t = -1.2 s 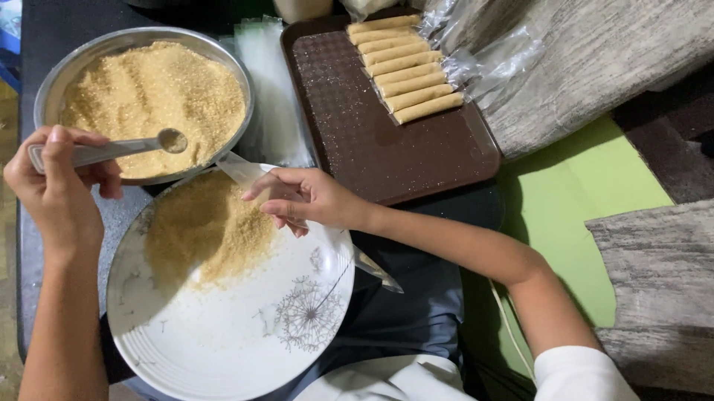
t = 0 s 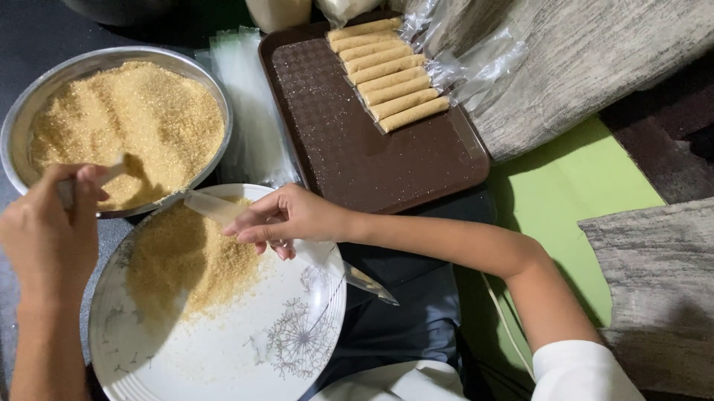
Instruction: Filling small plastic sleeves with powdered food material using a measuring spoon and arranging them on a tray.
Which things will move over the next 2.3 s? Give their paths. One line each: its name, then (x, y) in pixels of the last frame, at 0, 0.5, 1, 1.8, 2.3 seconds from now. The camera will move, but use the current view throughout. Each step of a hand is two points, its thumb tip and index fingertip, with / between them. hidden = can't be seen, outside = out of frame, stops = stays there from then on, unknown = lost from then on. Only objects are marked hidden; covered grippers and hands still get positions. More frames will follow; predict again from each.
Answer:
gray measuring spoon: (103, 176) (98, 181) (69, 177) (64, 222) (80, 235)
clear plastic sleeve: (299, 247) (302, 240) (293, 243) (282, 246) (285, 247)
left hand: (85, 167)/(96, 167) (74, 161)/(113, 173) (35, 156)/(62, 174) outside/(56, 225) (28, 232)/(82, 243)
right hand: (244, 242)/(225, 234) (244, 217)/(227, 224) (229, 231)/(228, 246) stops

